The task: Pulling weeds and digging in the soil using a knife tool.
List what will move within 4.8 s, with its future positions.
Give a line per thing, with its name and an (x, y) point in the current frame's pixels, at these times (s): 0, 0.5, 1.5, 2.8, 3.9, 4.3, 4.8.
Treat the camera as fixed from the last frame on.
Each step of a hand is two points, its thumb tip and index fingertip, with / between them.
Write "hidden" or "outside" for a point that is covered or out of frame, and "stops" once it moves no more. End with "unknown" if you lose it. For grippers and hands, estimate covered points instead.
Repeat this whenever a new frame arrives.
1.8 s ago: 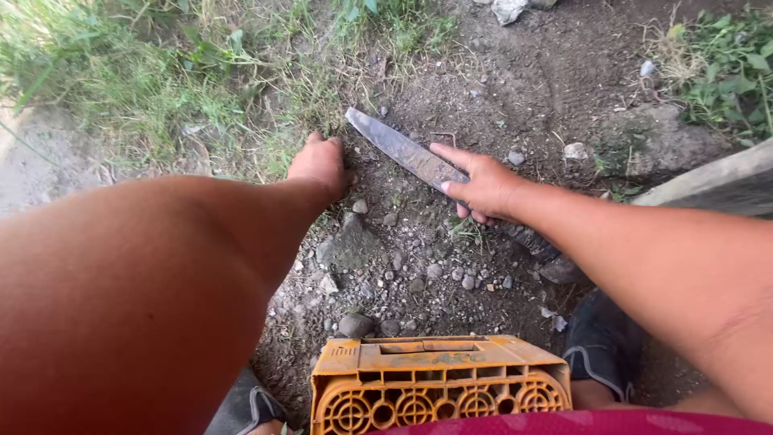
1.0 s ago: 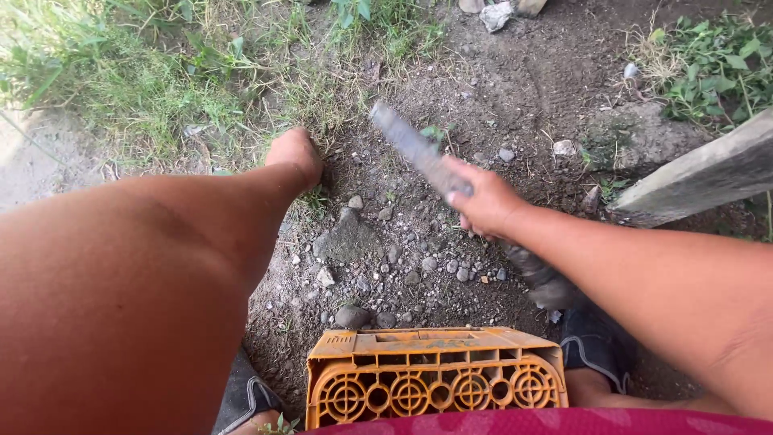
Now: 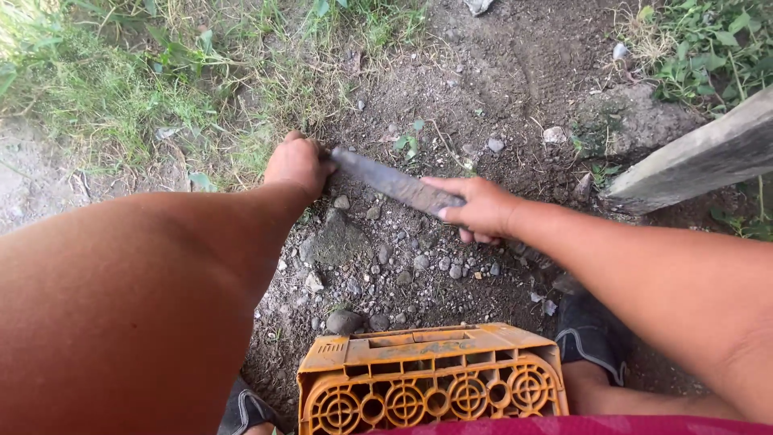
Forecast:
machete knife with wrapped handle: (447, 207) (444, 196) (433, 179) (434, 202) (415, 212) (421, 191) (419, 172)
bunch of grass and weeds: (309, 208) (307, 194) (313, 200) (314, 201) (288, 185) (310, 191) (280, 204)
left hand: (334, 168)/(321, 157) (299, 154)/(301, 155) (299, 155)/(298, 152) (304, 162)/(290, 142) (264, 155)/(251, 125) (295, 163)/(285, 151) (267, 182)/(267, 174)
right hand: (444, 216)/(425, 177) (443, 206)/(423, 166) (424, 186)/(418, 145) (428, 210)/(410, 173) (403, 220)/(389, 176) (416, 201)/(397, 161) (411, 180)/(403, 136)

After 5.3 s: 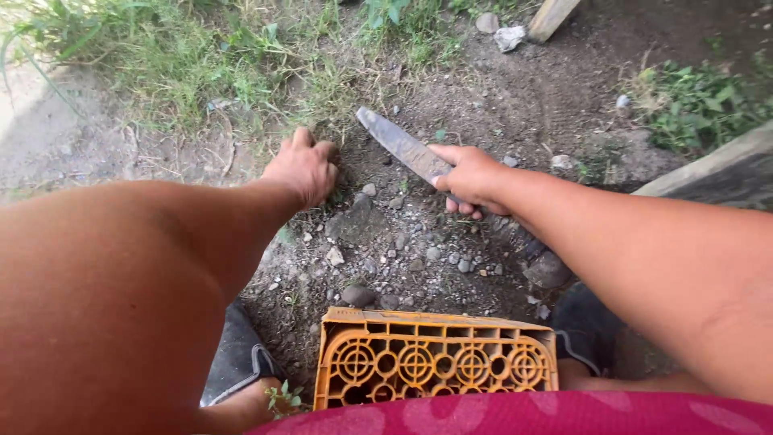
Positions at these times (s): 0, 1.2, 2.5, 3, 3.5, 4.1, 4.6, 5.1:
machete knife with wrapped handle: (447, 179) (469, 198) (437, 226) (451, 213) (457, 217) (459, 216) (475, 190) (456, 190)
bunch of grass and weeds: (309, 215) (329, 227) (297, 214) (316, 223) (312, 184) (327, 210) (327, 205) (310, 194)
left hand: (331, 167)/(333, 147) (344, 191)/(341, 174) (305, 153)/(293, 146) (348, 198)/(342, 179) (311, 152)/(293, 157) (346, 181)/(338, 159) (336, 166)/(335, 161) (298, 163)/(291, 167)
right hand: (439, 185)/(427, 147) (460, 204)/(446, 161) (428, 238)/(409, 196) (446, 225)/(422, 189) (448, 227)/(428, 185) (447, 225)/(430, 185) (463, 199)/(457, 153) (444, 199)/(437, 155)

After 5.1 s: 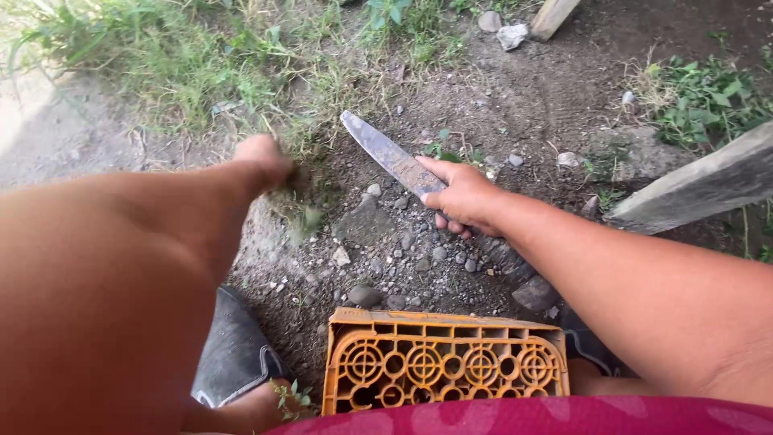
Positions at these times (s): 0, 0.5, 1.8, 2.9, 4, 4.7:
machete knife with wrapped handle: (438, 193) (435, 191) (427, 173) (418, 156) (422, 166) (408, 214)
bunch of grass and weeds: (296, 199) (310, 202) (300, 223) (282, 192) (290, 211) (258, 212)
left hand: (282, 168)/(276, 173) (333, 183)/(305, 174) (311, 184)/(310, 177) (286, 153)/(283, 155) (306, 181)/(298, 186) (247, 183)/(244, 176)
right hand: (426, 203)/(419, 158) (423, 202)/(416, 158) (419, 182)/(422, 134) (407, 160)/(414, 113) (410, 175)/(409, 130) (400, 226)/(378, 185)

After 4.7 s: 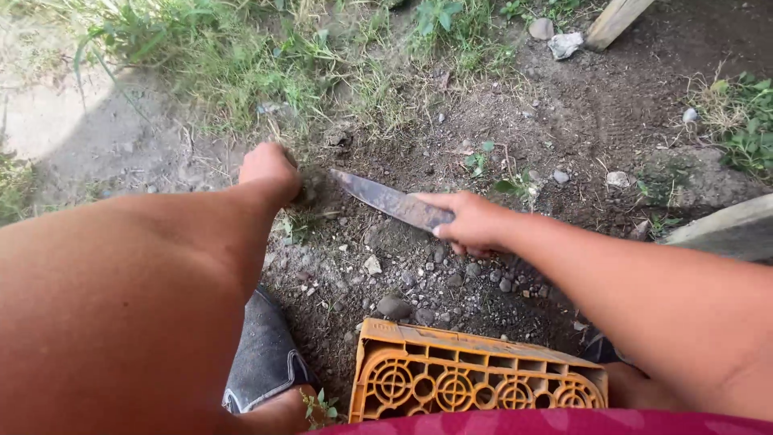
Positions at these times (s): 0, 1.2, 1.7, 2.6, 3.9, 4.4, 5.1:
machete knife with wrapped handle: (447, 224) (424, 195) (430, 176) (406, 211) (409, 177) (400, 217) (432, 175)
left hand: (293, 180)/(291, 173) (302, 171)/(303, 164) (278, 156)/(272, 149) (280, 152)/(287, 138) (287, 156)/(284, 160) (266, 148)/(263, 144) (280, 161)/(277, 168)
right hand: (438, 234)/(419, 191) (416, 205)/(405, 163) (421, 194)/(413, 150) (403, 218)/(389, 177) (403, 190)/(402, 147) (392, 225)/(379, 184) (422, 186)/(421, 144)

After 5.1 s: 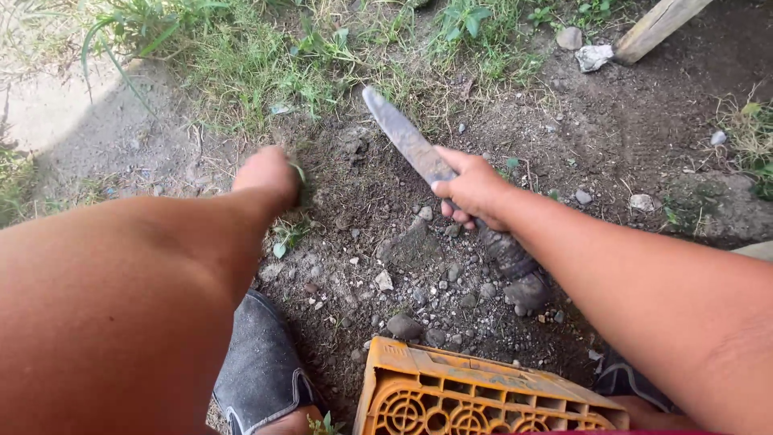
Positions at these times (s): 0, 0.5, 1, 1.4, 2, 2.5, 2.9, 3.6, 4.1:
machete knife with wrapped handle: (446, 181) (442, 192) (466, 200) (462, 218) (480, 204) (526, 173) (631, 198) (649, 248) (635, 248)
bunch of grass and weeds: (292, 217) (291, 220) (291, 207) (313, 203) (295, 209) (335, 205) (444, 199) (484, 230) (511, 239)
left hand: (285, 163)/(281, 168) (293, 167)/(281, 158) (308, 163)/(306, 169) (322, 156)/(325, 151) (300, 153)/(290, 152) (350, 176)/(349, 170) (440, 214)/(445, 191) (512, 209)/(504, 213) (494, 248)/(509, 234)
right hand: (435, 192)/(434, 148) (431, 213)/(419, 165) (455, 220)/(452, 172) (458, 227)/(458, 181) (468, 216)/(460, 169) (515, 180)/(524, 136) (615, 200)/(617, 172) (636, 250)/(641, 215) (622, 249)/(625, 211)

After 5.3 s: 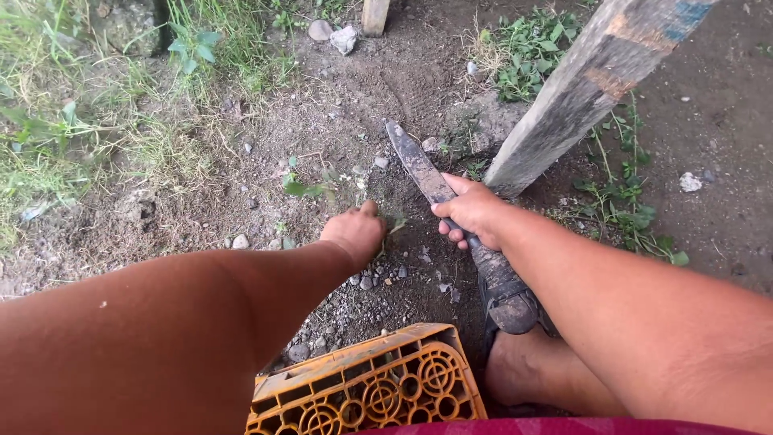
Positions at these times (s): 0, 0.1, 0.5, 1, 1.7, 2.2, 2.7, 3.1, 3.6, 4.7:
machete knife with wrapped handle: (447, 203) (449, 203) (441, 202) (425, 206) (423, 203) (428, 196) (430, 194) (437, 179) (409, 199) (414, 224)
bunch of grass and weeds: (386, 233) (387, 237) (342, 236) (289, 261) (294, 239) (304, 216) (321, 191) (317, 191) (246, 231) (272, 250)
left hand: (356, 246)/(373, 232) (361, 243)/(373, 229) (349, 217)/(350, 209) (295, 224)/(288, 226) (327, 205)/(326, 166) (283, 136)/(295, 143) (315, 142)/(313, 134) (287, 121)/(296, 133) (215, 168)/(229, 180) (301, 220)/(291, 198)
right hand: (436, 210)/(440, 176) (436, 210)/(439, 176) (430, 211)/(430, 177) (414, 214)/(415, 177) (411, 211)/(413, 173) (416, 203)/(418, 168) (419, 203)/(422, 166) (423, 185)/(433, 144) (399, 207)/(398, 164) (405, 238)/(394, 196)

